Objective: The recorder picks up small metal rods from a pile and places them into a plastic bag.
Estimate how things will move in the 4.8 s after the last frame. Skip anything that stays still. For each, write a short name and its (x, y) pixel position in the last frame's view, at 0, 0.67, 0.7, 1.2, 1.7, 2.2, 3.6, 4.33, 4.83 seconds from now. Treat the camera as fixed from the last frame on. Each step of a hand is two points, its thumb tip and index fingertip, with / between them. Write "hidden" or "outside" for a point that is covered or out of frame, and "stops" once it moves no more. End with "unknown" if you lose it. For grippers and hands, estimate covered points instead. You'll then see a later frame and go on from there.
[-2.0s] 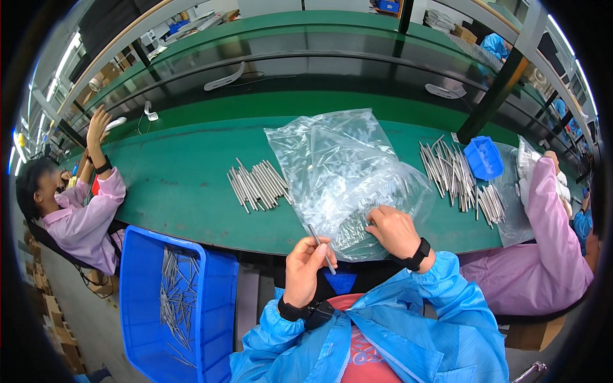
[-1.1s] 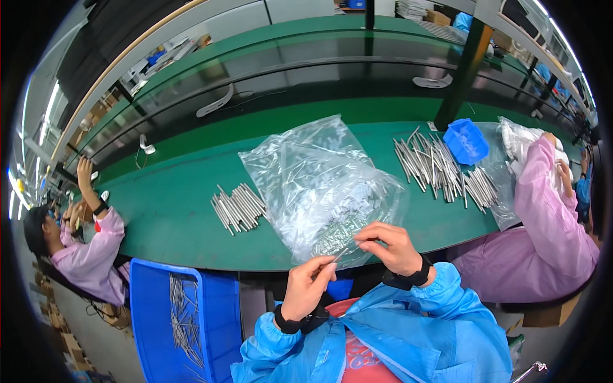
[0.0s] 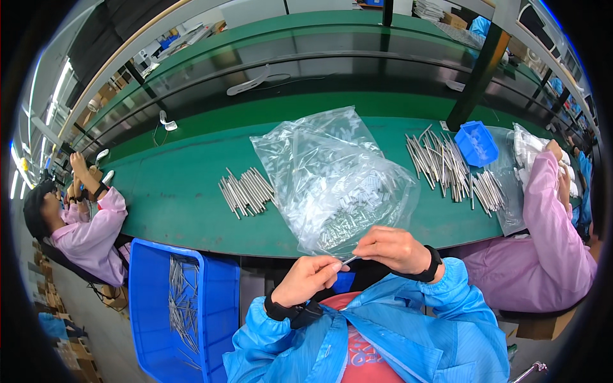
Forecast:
thin metal rod: (349, 260) (347, 260) (346, 260) (343, 261) (342, 257) (340, 258) (347, 262) (486, 191) hidden
left hand: (338, 266)/(348, 270) (338, 265)/(344, 265) (339, 265)/(344, 265) (337, 266)/(340, 262) (334, 264)/(336, 254) (333, 264)/(334, 255) (322, 268)/(322, 245) (235, 202)/(227, 199) (233, 212)/(228, 212)
right hand: (366, 260)/(358, 252) (358, 261)/(355, 253) (358, 261)/(355, 254) (357, 260)/(354, 254) (353, 259)/(351, 252) (352, 259)/(351, 252) (380, 258)/(376, 251) (488, 194)/(489, 187) (368, 222)/(370, 218)

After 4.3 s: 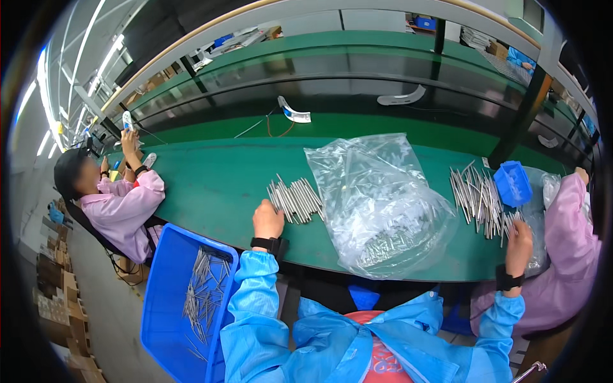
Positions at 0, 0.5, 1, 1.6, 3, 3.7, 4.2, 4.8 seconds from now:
thin metal rod: hidden (272, 220) (276, 206) (330, 255) (351, 270) (352, 267) (344, 267) (338, 262)
left hand: (275, 211)/(268, 207) (272, 221)/(267, 219) (276, 221)/(270, 216) (338, 264)/(340, 254) (365, 271)/(362, 270) (363, 269)/(358, 268) (356, 268)/(350, 268) (345, 265)/(347, 260)
right hand: (514, 229)/(516, 222) (401, 246)/(403, 242) (413, 242)/(414, 239) (384, 263)/(386, 257) (382, 277)/(383, 267) (380, 276)/(380, 267) (375, 275)/(378, 267) (399, 238)/(391, 234)

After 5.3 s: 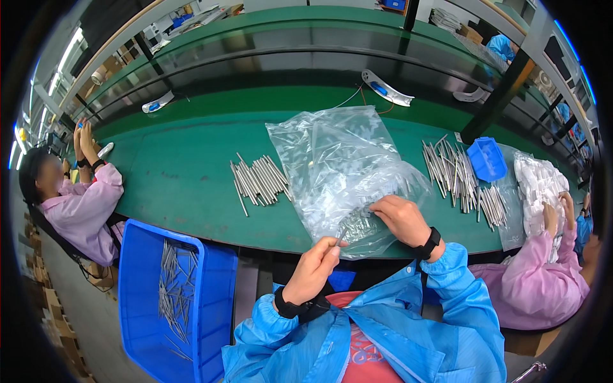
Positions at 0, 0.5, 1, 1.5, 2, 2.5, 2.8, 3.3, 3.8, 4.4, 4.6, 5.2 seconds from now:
thin metal rod: (339, 239) (365, 245) (367, 258) (367, 260) (364, 262) (424, 219) hidden hidden hidden hidden hidden hidden
thin metal rod: (240, 199) (240, 199) (240, 199) (240, 199) (240, 199) (240, 199) (240, 199) (234, 209) (229, 217) (293, 244) (299, 243) (326, 245)
left hand: (337, 249)/(346, 244) (356, 254)/(361, 250) (357, 264)/(358, 257) (358, 267)/(360, 259) (355, 268)/(357, 259) (324, 250)/(325, 232) (244, 200)/(241, 198) (241, 198)/(234, 195) (231, 216)/(229, 212) (299, 247)/(297, 240) (302, 247)/(302, 239) (325, 247)/(327, 241)
right hand: (378, 213)/(375, 209) (385, 242)/(383, 236) (380, 256)/(377, 250) (380, 261)/(379, 252) (375, 265)/(372, 257) (440, 230)/(442, 224) (503, 214)/(504, 211) (470, 204)/(469, 198) (344, 234)/(344, 230) (349, 237)/(345, 233) (348, 237)/(345, 235) (364, 250)/(363, 242)

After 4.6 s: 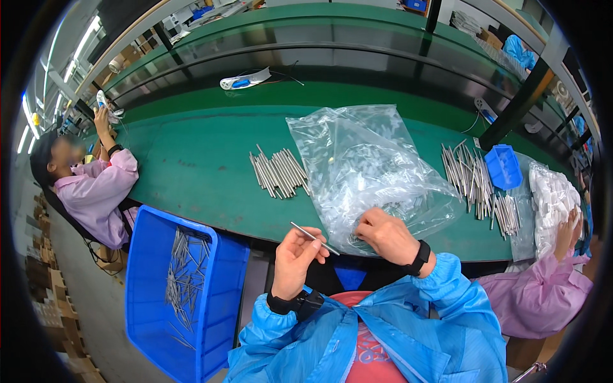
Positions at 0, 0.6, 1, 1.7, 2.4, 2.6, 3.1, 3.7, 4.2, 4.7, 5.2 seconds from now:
thin metal rod: (315, 238) (344, 241) (350, 243) (347, 247) (346, 247) (344, 246) (336, 241) (342, 240) (373, 249) (376, 256) (371, 266)
left hand: (318, 242)/(318, 234) (341, 244)/(343, 238) (344, 244)/(347, 240) (347, 249)/(350, 245) (347, 246)/(349, 244) (342, 245)/(344, 243) (334, 241)/(339, 238) (339, 251)/(350, 246) (360, 259)/(365, 247) (361, 263)/(366, 250) (360, 268)/(364, 264)
right hand: (363, 235)/(361, 233) (378, 249)/(378, 241) (379, 252)/(381, 243) (373, 256)/(374, 247) (371, 256)/(371, 247) (375, 252)/(376, 243) (379, 246)/(382, 238) (374, 231)/(372, 224) (387, 249)/(387, 241) (384, 258)/(387, 250) (380, 266)/(382, 259)

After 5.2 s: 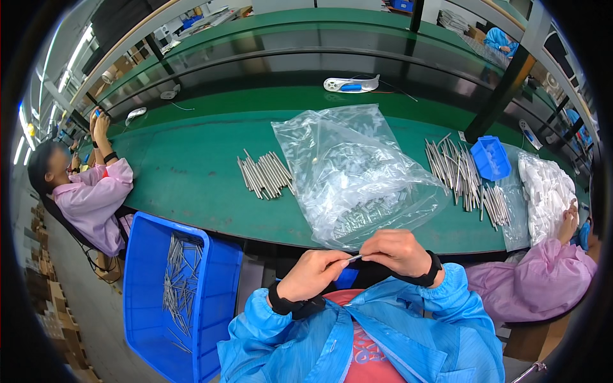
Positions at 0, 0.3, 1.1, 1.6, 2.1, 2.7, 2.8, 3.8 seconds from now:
thin metal rod: (353, 259) (356, 254) (352, 256) (376, 243) hidden hidden hidden hidden
left hand: (346, 263)/(350, 259) (347, 261)/(351, 255) (346, 262)/(350, 255) (326, 248)/(328, 230) (250, 193)/(244, 189) (244, 176)/(238, 175) (245, 176)/(239, 176) (315, 239)/(319, 231)
right hand: (366, 260)/(366, 252) (368, 258)/(367, 249) (362, 260)/(360, 251) (405, 250)/(408, 244) (504, 217)/(506, 215) (400, 225)/(400, 218) (388, 228)/(388, 221) (357, 239)/(356, 231)

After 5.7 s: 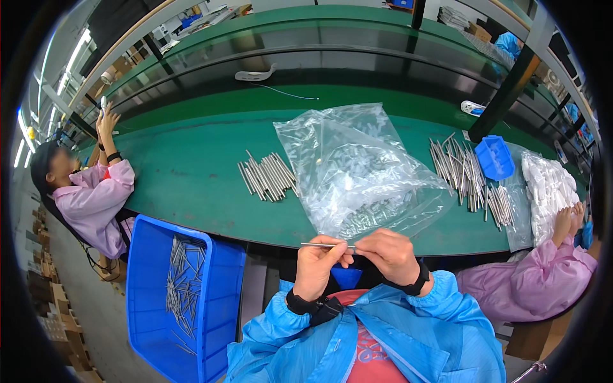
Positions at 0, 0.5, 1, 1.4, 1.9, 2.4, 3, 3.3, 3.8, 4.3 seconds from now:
thin metal rod: (328, 245) (310, 240) (322, 239) (362, 249) (365, 255) (361, 262) (364, 260) (360, 262) (460, 206) hidden
left hand: (341, 244)/(344, 244) (314, 237)/(322, 240) (325, 249)/(331, 242) (352, 262)/(358, 250) (353, 265)/(361, 251) (353, 270)/(358, 264) (356, 267)/(362, 258) (353, 269)/(360, 260) (308, 239)/(309, 225) (249, 190)/(243, 190)
right hand: (361, 252)/(361, 245) (356, 226)/(357, 220) (364, 230)/(366, 225) (380, 246)/(379, 240) (383, 254)/(381, 247) (375, 262)/(372, 254) (374, 261)/(372, 253) (373, 264)/(371, 256) (474, 222)/(476, 215) (506, 215)/(509, 213)

